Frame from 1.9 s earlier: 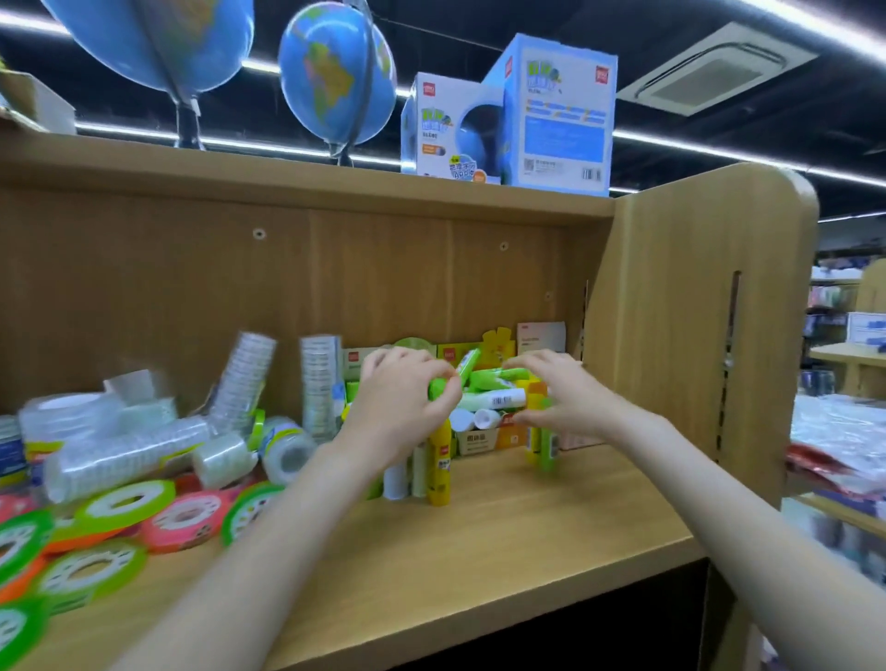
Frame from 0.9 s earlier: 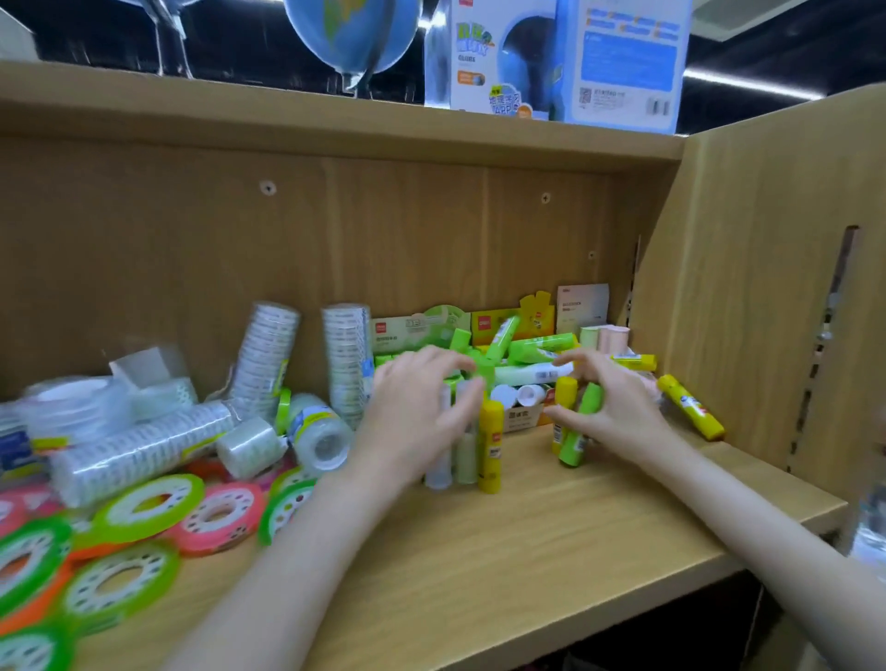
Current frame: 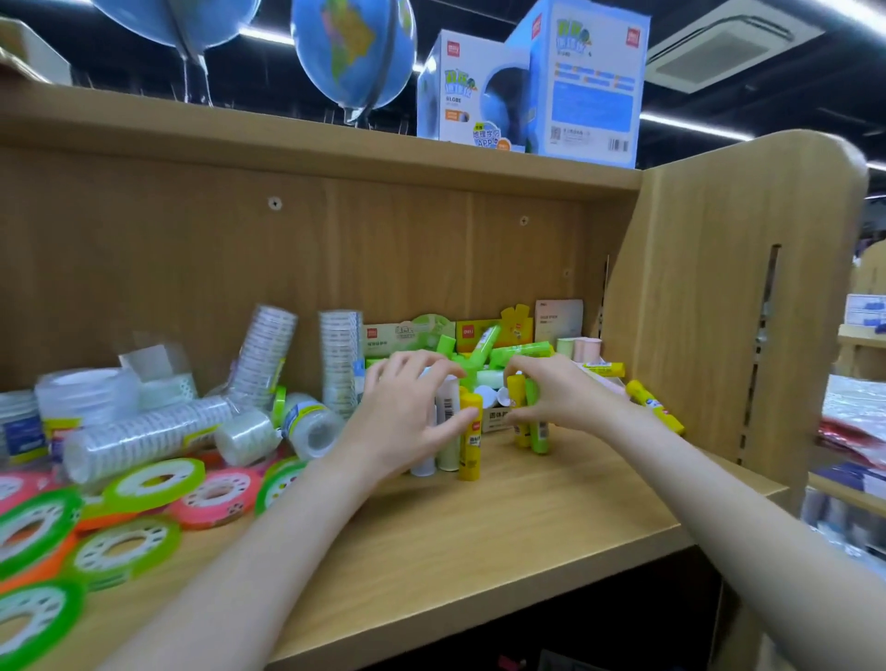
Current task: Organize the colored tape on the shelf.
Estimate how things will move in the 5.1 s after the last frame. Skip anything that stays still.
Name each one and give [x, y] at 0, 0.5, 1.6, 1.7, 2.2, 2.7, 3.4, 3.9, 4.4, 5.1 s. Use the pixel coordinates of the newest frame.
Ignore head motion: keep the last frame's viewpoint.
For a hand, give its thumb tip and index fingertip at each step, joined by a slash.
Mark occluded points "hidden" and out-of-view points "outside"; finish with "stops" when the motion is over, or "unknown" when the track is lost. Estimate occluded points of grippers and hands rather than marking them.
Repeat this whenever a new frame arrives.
green glue stick: [537, 418] [572, 424] [572, 424] [572, 424] [572, 424] [572, 424] [572, 424] [572, 424] [572, 424] hidden
yellow glue stick: [655, 408] hidden [640, 438] [635, 436] [625, 428] [617, 421] [590, 407] stops
white and pink glue stick: [599, 381] [599, 381] [599, 381] [599, 381] [599, 381] [599, 381] [586, 375] [586, 375] [627, 396] [559, 432]
yellow glue stick: hidden hidden hidden hidden hidden hidden hidden hidden [613, 377] [602, 400]
left hand: [480, 409]/[466, 375] [474, 393]/[469, 363] [562, 467]/[572, 440] [567, 465]/[579, 435] [561, 464]/[567, 455] [569, 455]/[560, 449] [576, 453]/[569, 442] [568, 455]/[566, 444] [580, 444]/[572, 406] [571, 407]/[570, 382]
right hand: [501, 412]/[506, 380] [559, 377]/[572, 368] [613, 420]/[608, 398] [622, 452]/[617, 429] [599, 441]/[604, 416] [579, 438]/[585, 414] [593, 379]/[591, 358] [586, 378]/[585, 364] [637, 380]/[624, 373] [616, 414]/[606, 400]

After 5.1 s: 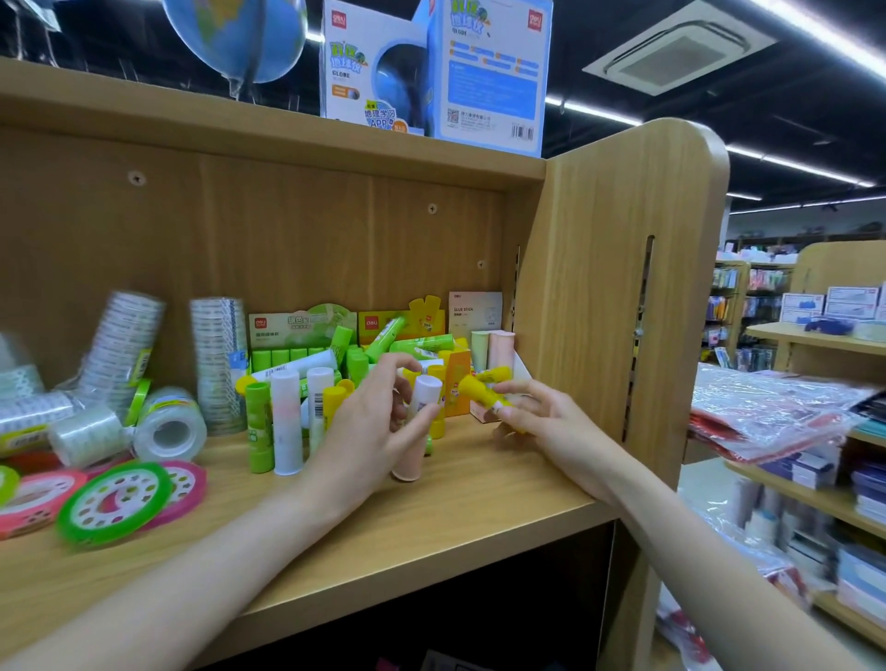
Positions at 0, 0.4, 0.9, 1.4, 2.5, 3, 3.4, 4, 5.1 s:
white and pink glue stick: [417, 427] [414, 419] [419, 419] [494, 392] [516, 368] [514, 373] [514, 370] hidden [510, 366]
yellow glue stick: [483, 394] [493, 405] [475, 411] hidden [453, 411] stops
yellow glue stick: [494, 375] [494, 375] [494, 375] [494, 375] [494, 375] [494, 375] [494, 375] [489, 367] [488, 408]
left hand: [437, 402]/[431, 375] [426, 419]/[430, 358] [432, 412]/[425, 351] [451, 396]/[440, 367] [455, 444]/[452, 455] [448, 441]/[441, 448] [447, 443]/[439, 448] [443, 439]/[438, 444] [441, 432]/[441, 403]
right hand: [495, 408]/[489, 394] [492, 421]/[491, 396] [459, 417]/[459, 399] [515, 402]/[515, 381] [532, 334]/[519, 337] [520, 342]/[511, 335] [539, 346]/[517, 335] [495, 382]/[490, 376] [477, 414]/[466, 398]

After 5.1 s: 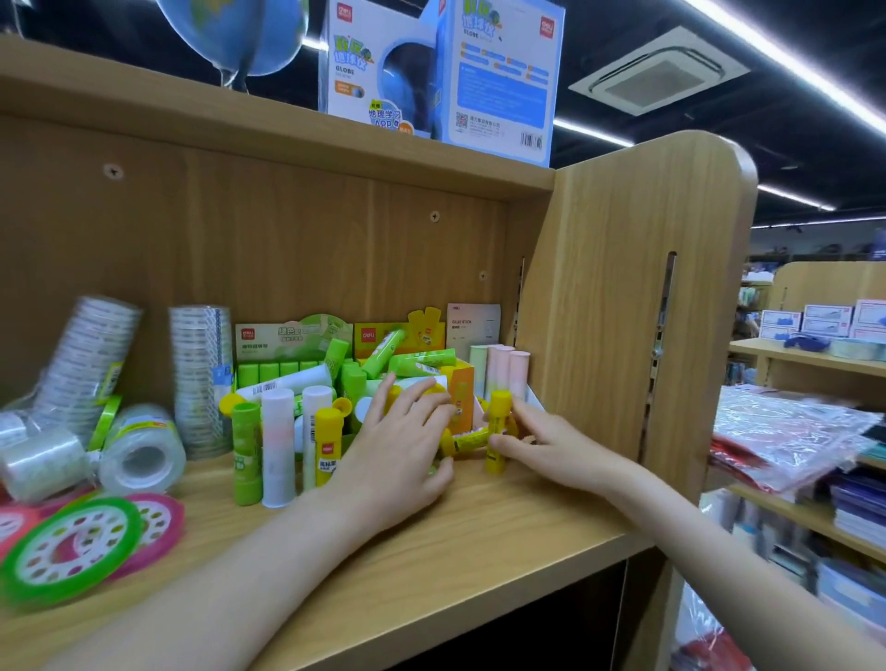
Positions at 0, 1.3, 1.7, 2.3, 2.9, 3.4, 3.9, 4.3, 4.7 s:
green glue stick: hidden [375, 519] [375, 519] [375, 519] [386, 534] [428, 500] [438, 482] stops
yellow glue stick: [497, 430] [478, 474] [472, 467] [472, 467] hidden hidden hidden hidden hidden
yellow glue stick: [328, 447] [328, 447] [328, 447] [356, 445] [317, 511] [317, 511] [317, 511] hidden hidden
white and lavender glue stick: [278, 447] hidden [274, 462] [268, 458] [257, 466] [262, 466] [376, 457] [421, 430] [428, 444]
white and pale green glue stick: [313, 436] hidden [307, 446] [307, 446] [307, 450] [320, 445] [414, 437] [453, 414] [508, 385]
green glue stick: [246, 452] [246, 452] [246, 452] [246, 452] hidden hidden hidden [294, 454] [224, 493]
left hand: [448, 457]/[445, 423] [335, 417]/[362, 386] [277, 417]/[311, 381] [310, 403]/[305, 392] [313, 416]/[304, 405] [312, 404]/[299, 404] [390, 394]/[388, 396] [418, 403]/[412, 368] [456, 473]/[456, 402]
right hand: [485, 436]/[472, 418] [447, 513]/[436, 435] [332, 491]/[343, 385] [349, 445]/[342, 385] [375, 490]/[381, 434] [406, 514]/[426, 416] [422, 491]/[424, 424] [437, 431]/[443, 393] [497, 393]/[496, 378]

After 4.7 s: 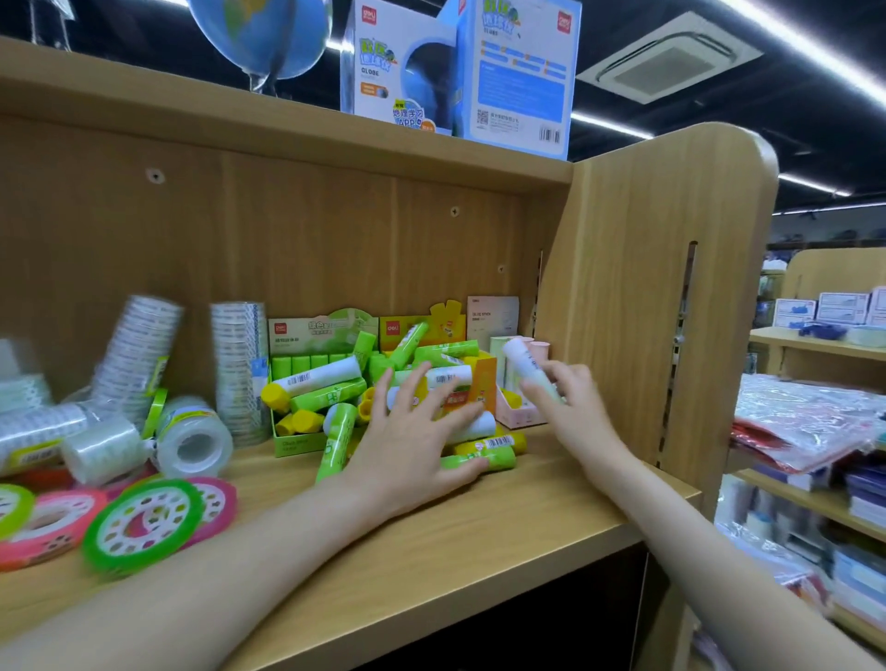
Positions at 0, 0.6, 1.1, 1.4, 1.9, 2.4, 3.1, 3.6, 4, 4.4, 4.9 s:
white and lavender glue stick: [471, 427] [471, 427] [471, 427] [471, 427] [471, 427] [471, 427] [471, 427] [471, 427] [471, 427] [451, 429] [518, 413]
yellow glue stick: [509, 398] [509, 398] [509, 398] [509, 398] [509, 398] [509, 398] [509, 398] [516, 369] [510, 418] [513, 423] [516, 429]
left hand: [489, 456]/[483, 390] [481, 453]/[487, 398] [484, 452]/[488, 400] [484, 456]/[488, 401] [483, 455]/[486, 399] [484, 455]/[485, 397] [469, 457]/[441, 427] [476, 445]/[473, 421] [475, 455]/[462, 410] [476, 455]/[453, 388] [477, 454]/[452, 437]
right hand: [522, 381]/[519, 367] [540, 378]/[524, 344] [551, 386]/[549, 374] [540, 378]/[549, 338] [539, 369]/[553, 348] [552, 364]/[554, 346] [556, 377]/[552, 345] [519, 367]/[504, 371] [531, 427]/[522, 415] [475, 422]/[459, 406] [530, 411]/[549, 405]

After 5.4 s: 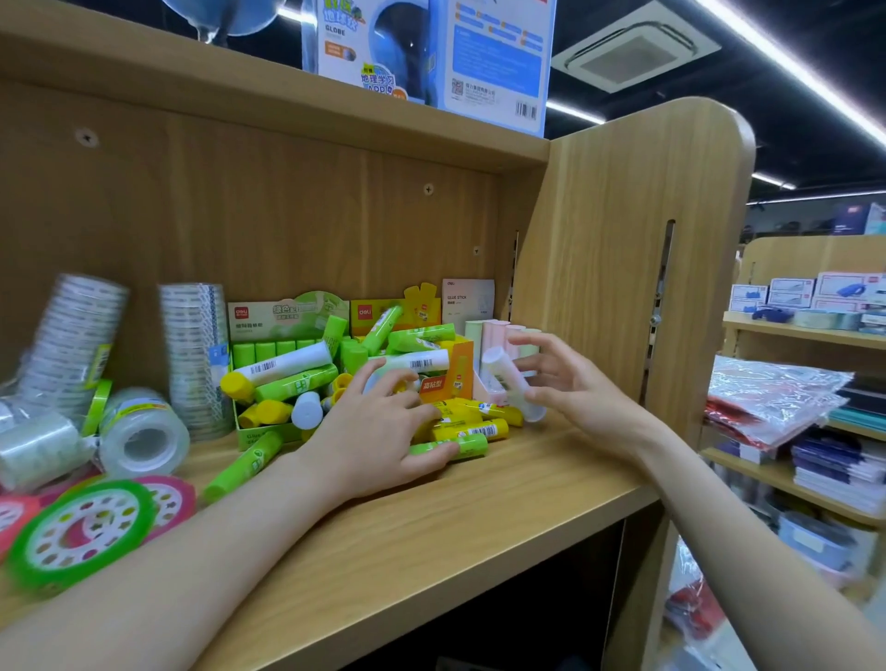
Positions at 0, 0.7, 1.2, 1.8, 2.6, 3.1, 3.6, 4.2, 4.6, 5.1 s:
white and lavender glue stick: [514, 385] [482, 327] [500, 319] [486, 348] [479, 347] [467, 346] stops
white and pale green glue stick: [411, 362] [411, 362] [411, 362] [411, 362] [411, 362] [408, 362] [501, 322] [485, 357] [502, 317] [506, 345]
left hand: [456, 439]/[427, 424] [456, 440]/[425, 424] [457, 441]/[424, 426] [456, 438]/[423, 429] [453, 441]/[419, 431] [446, 437]/[404, 429] stops
right hand: [524, 394]/[504, 342] [485, 315]/[494, 284] [500, 328]/[512, 311] [487, 342]/[491, 320] [506, 332]/[479, 313] [438, 360]/[441, 345] [515, 293]/[510, 290] [483, 352]/[475, 330] [495, 324]/[502, 290] [495, 341]/[507, 301]

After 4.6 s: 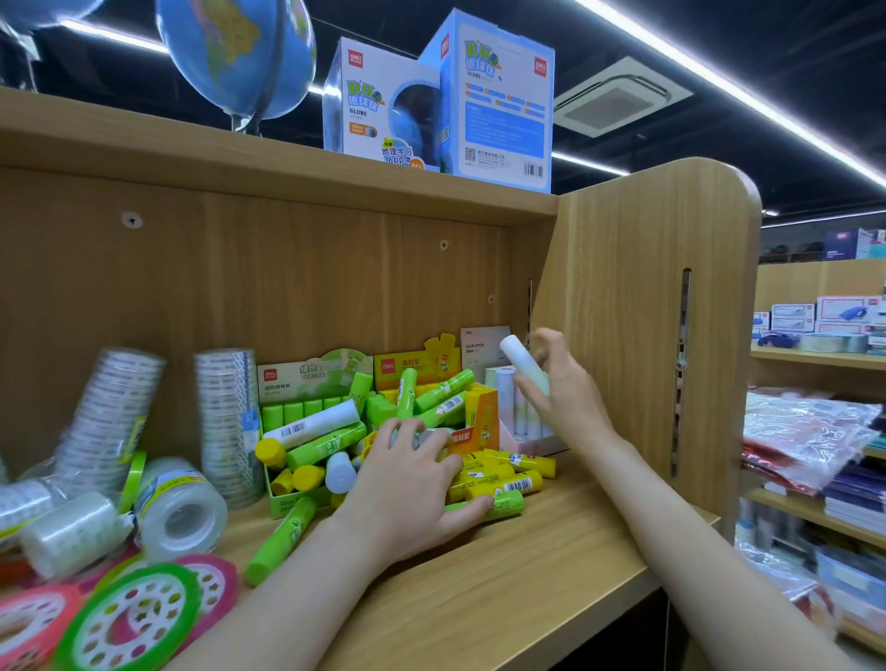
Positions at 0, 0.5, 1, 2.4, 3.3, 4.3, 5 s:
white and pale green glue stick: [527, 367] [532, 393] [520, 404] hidden hidden hidden hidden
white and pale green glue stick: hidden hidden hidden [542, 383] [487, 380] stops
left hand: [487, 494]/[439, 487] [485, 495]/[436, 490] [486, 494]/[438, 492] [493, 503]/[453, 447] [475, 489]/[423, 489] stops
right hand: [519, 372]/[524, 338] [519, 389]/[528, 349] [532, 382]/[522, 364] [535, 348]/[540, 351] [499, 379]/[484, 353] [486, 371]/[481, 367] [482, 373]/[480, 371]

